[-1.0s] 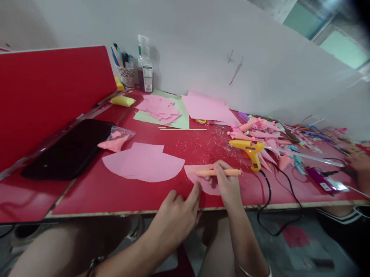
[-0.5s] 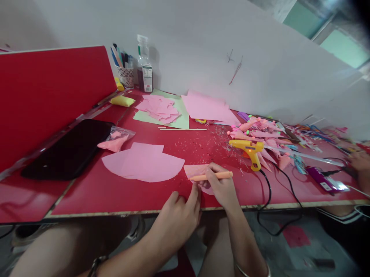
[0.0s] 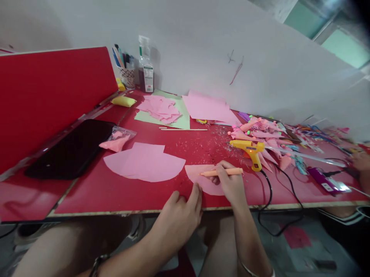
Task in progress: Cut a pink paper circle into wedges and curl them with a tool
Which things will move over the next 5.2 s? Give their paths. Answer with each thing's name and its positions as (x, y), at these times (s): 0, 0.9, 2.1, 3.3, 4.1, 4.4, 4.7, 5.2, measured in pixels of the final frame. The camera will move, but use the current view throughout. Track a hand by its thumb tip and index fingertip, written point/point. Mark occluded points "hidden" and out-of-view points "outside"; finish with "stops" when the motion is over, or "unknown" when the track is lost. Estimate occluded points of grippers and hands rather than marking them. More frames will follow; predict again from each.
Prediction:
orange highlighter pen: (221, 172) (220, 174) (230, 170) (220, 174) (226, 172) (234, 169) (239, 168) (236, 170)
pink paper wedge tinted orange: (207, 178) (207, 176) (207, 176) (207, 173) (207, 174) (207, 173) (207, 173) (204, 168)
left hand: (199, 209)/(200, 190) (196, 208)/(200, 190) (194, 208)/(202, 190) (193, 208)/(204, 190) (194, 207)/(204, 189) (194, 207)/(204, 189) (194, 208)/(204, 189) (196, 207)/(199, 181)
right hand: (217, 166)/(215, 175) (217, 165)/(215, 175) (225, 164)/(223, 172) (215, 167)/(214, 177) (222, 166)/(220, 175) (230, 164)/(227, 173) (235, 164)/(231, 171) (234, 162)/(228, 167)

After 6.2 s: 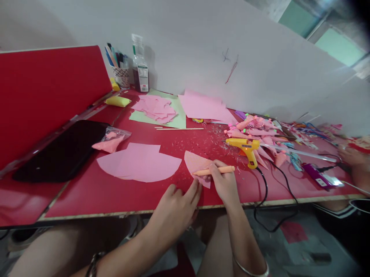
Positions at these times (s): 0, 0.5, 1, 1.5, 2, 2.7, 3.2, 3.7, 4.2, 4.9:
orange highlighter pen: (214, 171) (228, 167) (235, 166) (220, 170) (217, 169) (216, 171) (212, 172) (208, 173) (211, 172) (234, 167)
left hand: (195, 206)/(200, 185) (196, 208)/(200, 185) (195, 208)/(199, 184) (195, 207)/(200, 186) (196, 206)/(196, 183) (196, 208)/(198, 181) (199, 220)/(196, 185) (196, 213)/(192, 187) (194, 211)/(193, 187) (192, 210)/(192, 187)
right hand: (210, 165)/(209, 175) (225, 161)/(222, 169) (232, 158)/(227, 162) (217, 162)/(212, 169) (211, 163)/(209, 157) (214, 162)/(210, 175) (209, 164)/(207, 176) (205, 166)/(204, 178) (208, 166)/(205, 176) (232, 160)/(226, 166)

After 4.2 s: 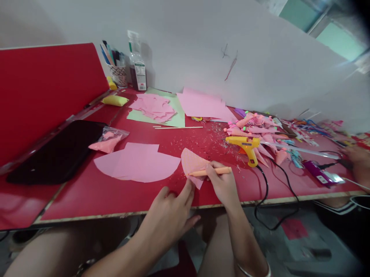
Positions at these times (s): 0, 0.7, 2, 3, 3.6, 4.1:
orange highlighter pen: (210, 172) (234, 165) (215, 173) (219, 173) (218, 175) (232, 168)
left hand: (194, 211)/(193, 186) (192, 210)/(192, 187) (193, 214)/(197, 186) (195, 218)/(200, 188) (199, 219)/(199, 190) (199, 219)/(200, 189)
right hand: (207, 165)/(205, 176) (232, 158)/(226, 165) (212, 166)/(211, 178) (216, 166)/(215, 178) (214, 168)/(214, 179) (229, 162)/(224, 172)

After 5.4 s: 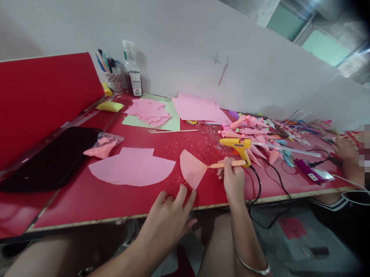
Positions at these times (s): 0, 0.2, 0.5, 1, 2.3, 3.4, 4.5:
orange highlighter pen: (227, 165) (228, 165) (235, 165) (234, 164) (228, 167) (191, 181) (193, 173)
pink paper wedge tinted orange: (193, 168) (192, 168) (192, 168) (191, 167) (174, 140) stops
plain pink paper wedge: (156, 170) (156, 170) (156, 170) (156, 170) (157, 171) (171, 186) (185, 179)
left hand: (190, 215)/(194, 191) (190, 215)/(194, 191) (190, 214)/(194, 190) (191, 214)/(194, 189) (146, 171)/(131, 172) (167, 164)/(166, 165) (184, 207)/(183, 191)
right hand: (227, 157)/(220, 166) (228, 157)/(221, 167) (235, 158)/(225, 165) (236, 157)/(226, 162) (228, 161)/(216, 162) (186, 193)/(183, 177) (186, 170)/(185, 172)

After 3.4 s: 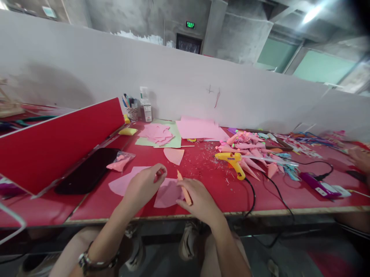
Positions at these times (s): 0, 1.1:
orange highlighter pen: (184, 189) (187, 182)
plain pink paper wedge: (168, 192) (183, 190)
left hand: (165, 174)/(165, 175) (180, 213)/(181, 200)
right hand: (180, 200)/(178, 185) (182, 180)/(181, 182)

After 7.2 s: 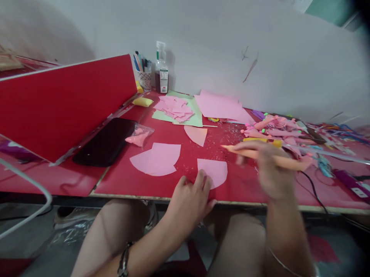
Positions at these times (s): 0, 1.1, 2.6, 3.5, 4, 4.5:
orange highlighter pen: hidden (219, 167) (223, 169) (239, 162) (230, 165) (227, 170)
left hand: (213, 199)/(208, 178) (210, 198)/(206, 177) (210, 196)/(208, 181) (211, 198)/(208, 181) (211, 196)/(211, 173) (209, 199)/(208, 186)

